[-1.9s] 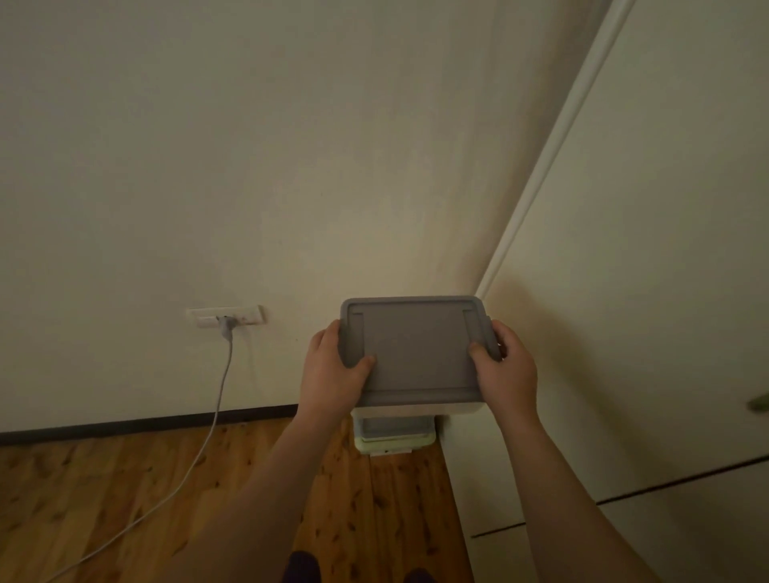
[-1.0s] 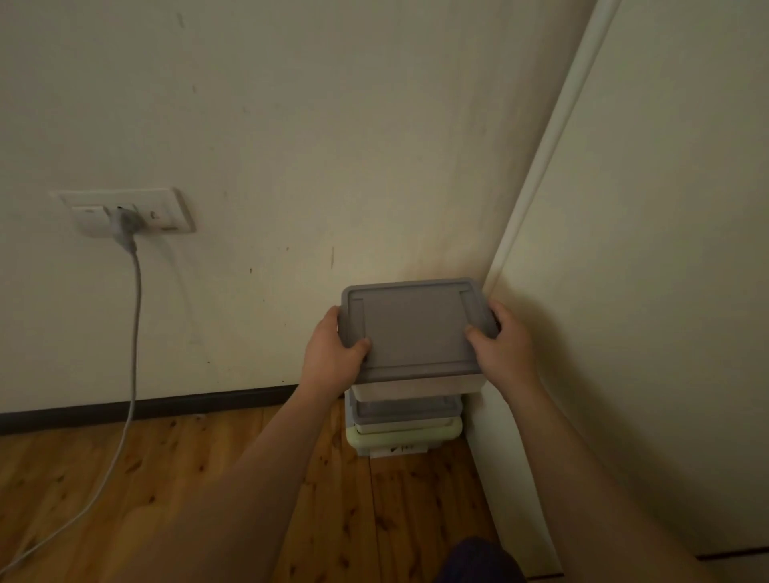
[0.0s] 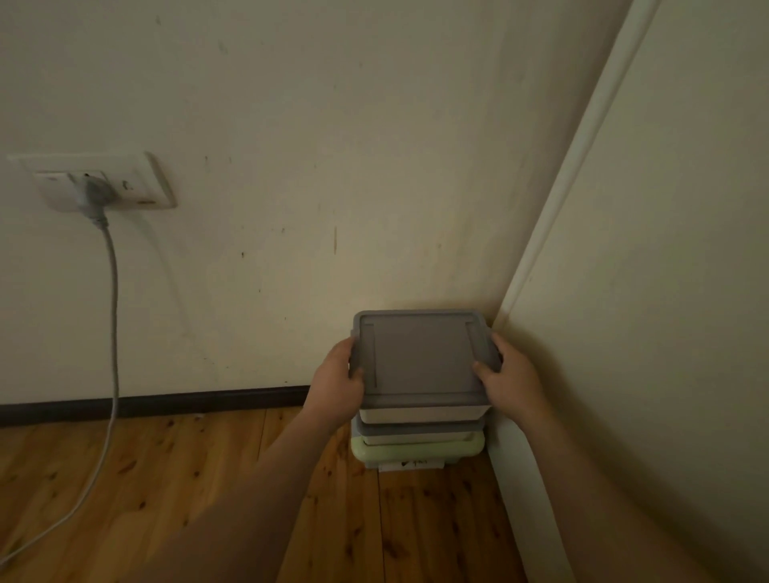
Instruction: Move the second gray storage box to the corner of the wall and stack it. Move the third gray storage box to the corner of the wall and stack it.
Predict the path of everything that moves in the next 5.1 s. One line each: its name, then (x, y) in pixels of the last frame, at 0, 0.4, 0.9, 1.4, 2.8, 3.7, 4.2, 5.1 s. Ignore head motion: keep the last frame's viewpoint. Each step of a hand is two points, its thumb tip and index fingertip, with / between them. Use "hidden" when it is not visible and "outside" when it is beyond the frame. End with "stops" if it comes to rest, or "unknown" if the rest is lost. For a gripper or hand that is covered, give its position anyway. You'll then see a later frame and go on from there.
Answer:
white storage box with gray lid: (422, 359) (421, 360) (421, 365) (423, 363) (401, 358) (401, 358) (401, 358) hidden
left hand: (360, 368)/(354, 334) (360, 368)/(358, 338) (360, 373)/(357, 338) (378, 348)/(365, 321) unknown
right hand: (474, 359)/(488, 327) (472, 361)/(484, 330) (473, 364)/(488, 334) (486, 339)/(502, 324) unknown

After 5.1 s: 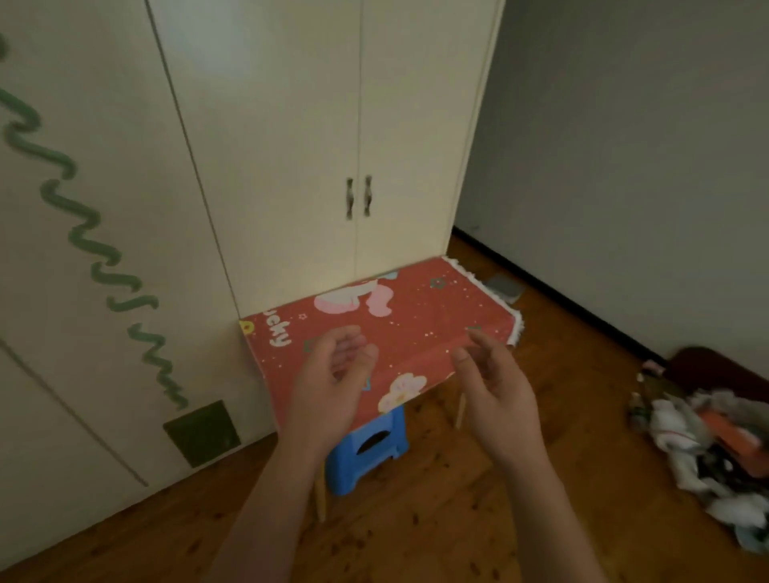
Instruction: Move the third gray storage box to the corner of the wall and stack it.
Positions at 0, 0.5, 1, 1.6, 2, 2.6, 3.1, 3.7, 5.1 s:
left hand: (374, 341)/(365, 324) (632, 318)/(616, 303) (666, 283)/(652, 273) (641, 214)/(632, 209) (629, 202)/(626, 198) (604, 182)/(594, 182) (556, 174)/(551, 173) (528, 209)/(522, 210) (492, 304)/(480, 297)
right hand: (460, 348)/(469, 322) (703, 335)/(704, 321) (716, 301)/(718, 292) (676, 223)/(681, 220) (659, 208)/(662, 207) (631, 184)/(630, 184) (579, 176)/(581, 176) (549, 210)/(550, 212) (505, 305)/(513, 306)

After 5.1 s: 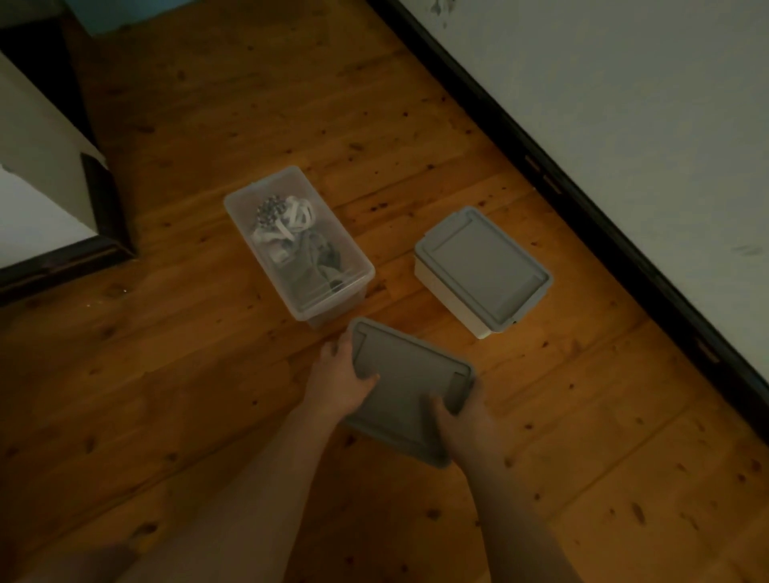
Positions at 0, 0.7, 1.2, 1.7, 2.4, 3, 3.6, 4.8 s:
white storage box with gray lid: (406, 389) (465, 357) hidden hidden hidden hidden hidden hidden
left hand: (380, 371)/(347, 324) (383, 336)/(299, 238) unknown
right hand: (431, 388)/(473, 374) (504, 373)/(606, 299) unknown

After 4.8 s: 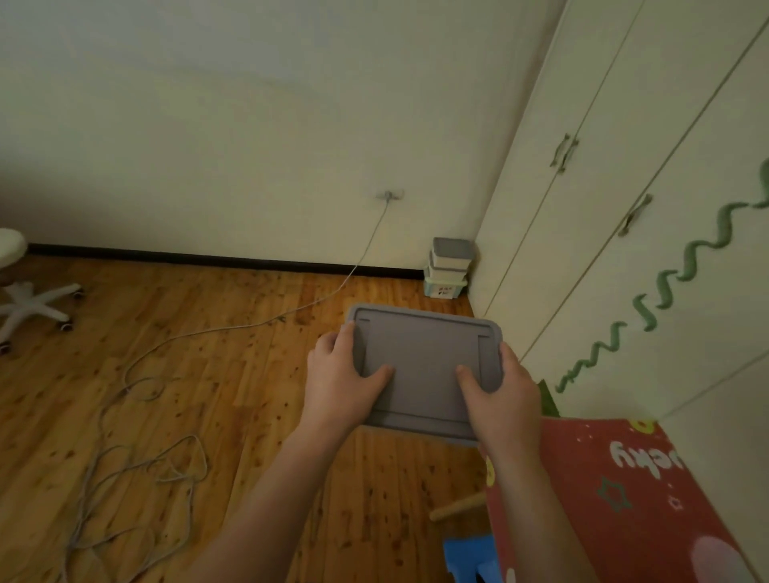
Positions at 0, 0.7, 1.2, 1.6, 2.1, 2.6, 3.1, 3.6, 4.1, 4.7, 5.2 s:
white storage box with gray lid: (421, 373) (417, 245) (448, 188) (436, 172) (438, 151) (463, 151) (476, 160) (470, 182) (461, 211) (456, 232) (455, 233)
left hand: (389, 360)/(350, 314) (399, 236)/(377, 207) (433, 183)/(413, 163) (423, 170)/(406, 155) (427, 150)/(414, 138) (452, 153)/(441, 143) (465, 161)/(455, 154) (459, 184)/(451, 177) (451, 213)/(446, 206) (444, 230)/(441, 225) (449, 232)/(440, 225)
right hand: (460, 362)/(503, 337) (443, 243)/(476, 238) (468, 192)/(491, 186) (453, 172)/(473, 171) (454, 153)/(474, 153) (481, 153)/(493, 148) (489, 164)/(498, 159) (484, 185)/(491, 180) (473, 213)/(481, 208) (467, 233)/(473, 228) (467, 234)/(476, 231)

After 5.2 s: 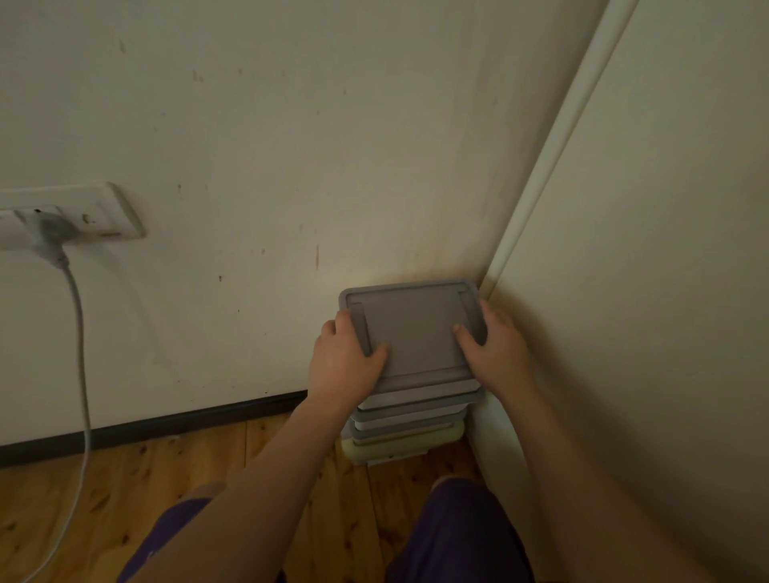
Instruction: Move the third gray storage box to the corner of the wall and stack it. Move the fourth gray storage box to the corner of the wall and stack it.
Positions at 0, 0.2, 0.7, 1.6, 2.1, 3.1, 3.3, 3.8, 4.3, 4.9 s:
left hand: (387, 337)/(348, 308) (392, 341)/(347, 309) (388, 339)/(346, 304) outside unknown
right hand: (455, 323)/(481, 298) (458, 323)/(485, 296) (463, 325)/(488, 301) outside/(612, 11) unknown

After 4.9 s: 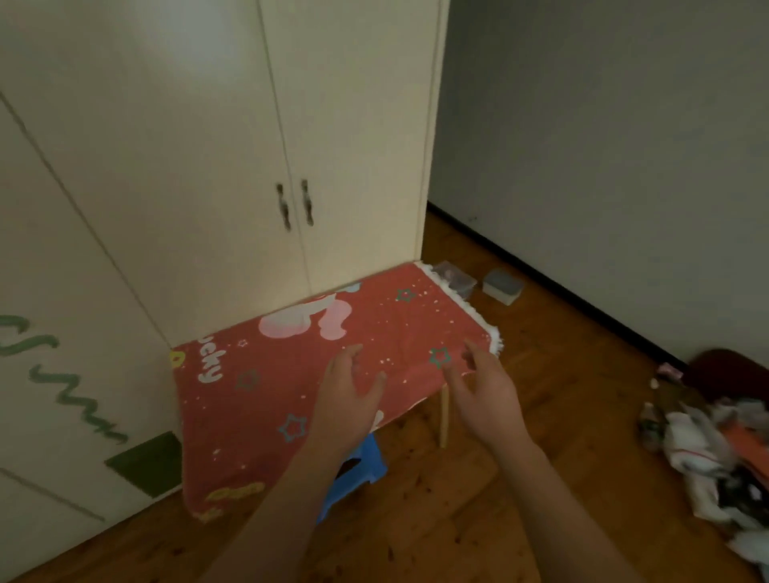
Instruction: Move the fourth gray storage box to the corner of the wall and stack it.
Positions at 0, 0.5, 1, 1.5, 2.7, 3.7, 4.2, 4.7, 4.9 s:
left hand: (382, 368)/(361, 340) (548, 315)/(526, 291) (579, 254)/(563, 241) (586, 220)/(572, 208) (546, 172)/(536, 172) (519, 226)/(511, 225) (505, 263)/(499, 261) (502, 278)/(492, 272) (501, 280)/(491, 272)
right hand: (447, 359)/(468, 336) (603, 319)/(619, 304) (616, 268)/(631, 260) (616, 228)/(628, 223) (571, 177)/(578, 179) (535, 234)/(541, 235) (519, 271)/(526, 271) (514, 285)/(525, 285) (511, 285)/(526, 285)

